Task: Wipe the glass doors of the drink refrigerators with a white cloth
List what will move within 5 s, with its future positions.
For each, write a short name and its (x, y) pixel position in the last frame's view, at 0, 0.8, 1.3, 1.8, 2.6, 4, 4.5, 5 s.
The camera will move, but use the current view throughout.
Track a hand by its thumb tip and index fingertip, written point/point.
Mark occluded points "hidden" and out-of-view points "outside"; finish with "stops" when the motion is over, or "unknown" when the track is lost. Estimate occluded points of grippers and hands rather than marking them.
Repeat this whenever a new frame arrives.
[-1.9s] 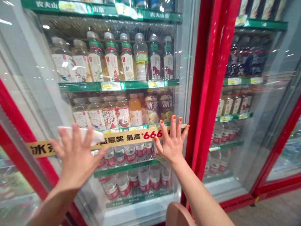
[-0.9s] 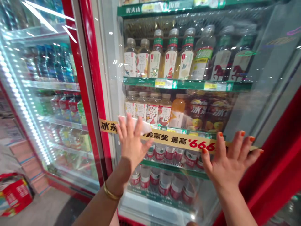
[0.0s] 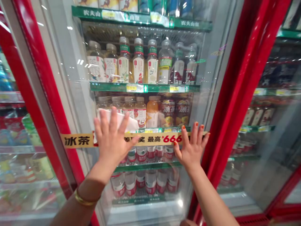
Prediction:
white cloth: (118, 121) (130, 130) (144, 121) (126, 124) (97, 130) (117, 148) (133, 151) (137, 157)
left hand: (137, 136)/(127, 115) (145, 147)/(152, 128) (158, 145)/(166, 127) unknown
right hand: (174, 139)/(182, 126) (173, 140)/(181, 127) (174, 142)/(190, 130) (171, 143)/(186, 130) (173, 143)/(184, 131) (159, 155)/(167, 143) stops

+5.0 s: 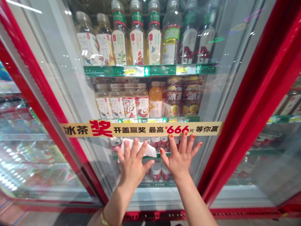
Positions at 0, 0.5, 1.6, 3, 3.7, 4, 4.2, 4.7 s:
white cloth: (139, 149) (124, 148) (136, 134) (126, 154) (112, 128) (131, 148) (139, 128) (144, 132)
left hand: (149, 155)/(141, 138) (139, 150)/(129, 135) (150, 147)/(139, 128) (138, 158)/(124, 143) (134, 139)/(116, 124) (145, 152)/(140, 138) (154, 144)/(144, 125) (154, 142)/(151, 125)
right hand: (161, 147)/(170, 136) (166, 147)/(175, 134) (169, 142)/(180, 129) (172, 145)/(183, 132) (171, 143)/(182, 130) stops

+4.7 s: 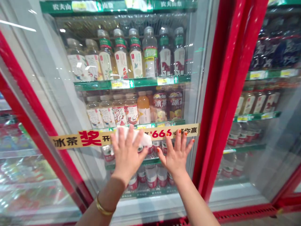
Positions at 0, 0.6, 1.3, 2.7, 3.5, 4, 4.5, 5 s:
white cloth: (133, 137) (104, 133) (105, 102) (144, 117) (72, 107) (104, 139) (126, 158) (122, 159)
left hand: (143, 146)/(137, 131) (120, 141)/(111, 120) (127, 126)/(119, 99) (151, 139)/(161, 116) (104, 128)/(89, 101) (120, 151)/(100, 134) (136, 162)/(125, 149) (135, 161)/(126, 149)
right hand: (158, 146)/(165, 134) (141, 129)/(140, 111) (154, 130)/(157, 113) (158, 131)/(172, 112) (159, 132)/(166, 114) stops

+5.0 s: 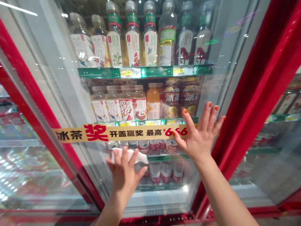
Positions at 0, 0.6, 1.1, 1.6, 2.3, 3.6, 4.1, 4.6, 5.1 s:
white cloth: (130, 156) (104, 142) (113, 130) (120, 121) (158, 130) (195, 111) (188, 129) (205, 113) (169, 101)
left hand: (143, 159)/(135, 146) (128, 148)/(107, 137) (135, 142)/(115, 126) (140, 133)/(119, 113) (162, 175)/(148, 127) unknown
right hand: (171, 130)/(182, 109) (171, 129)/(182, 109) (172, 129)/(184, 109) (172, 129)/(182, 110) (160, 146)/(163, 124) (189, 121)/(197, 102) (171, 133)/(185, 116) (180, 123)/(195, 106) (148, 123)/(153, 98)

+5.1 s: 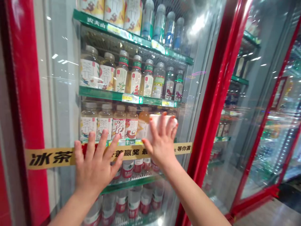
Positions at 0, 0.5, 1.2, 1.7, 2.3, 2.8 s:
white cloth: (163, 126) (129, 133) (145, 88) (93, 79) (100, 70) (73, 105)
left hand: (122, 152)/(118, 136) (107, 156)/(99, 139) (107, 157)/(89, 140) (107, 158)/(80, 142) stops
right hand: (142, 143)/(153, 123) (120, 156)/(115, 131) (125, 111)/(126, 86) (84, 106)/(64, 86) (83, 104)/(61, 87) (75, 122)/(52, 110)

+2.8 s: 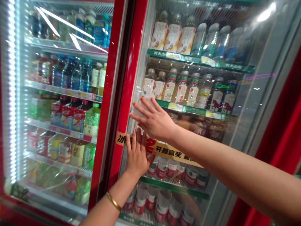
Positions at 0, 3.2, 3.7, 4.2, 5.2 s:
white cloth: (143, 108) (210, 200) (223, 187) (216, 163) (198, 165)
right hand: (143, 119)/(134, 110) (189, 188)/(200, 176) (200, 186)/(218, 178) (195, 171)/(208, 161) (184, 169)/(188, 154)

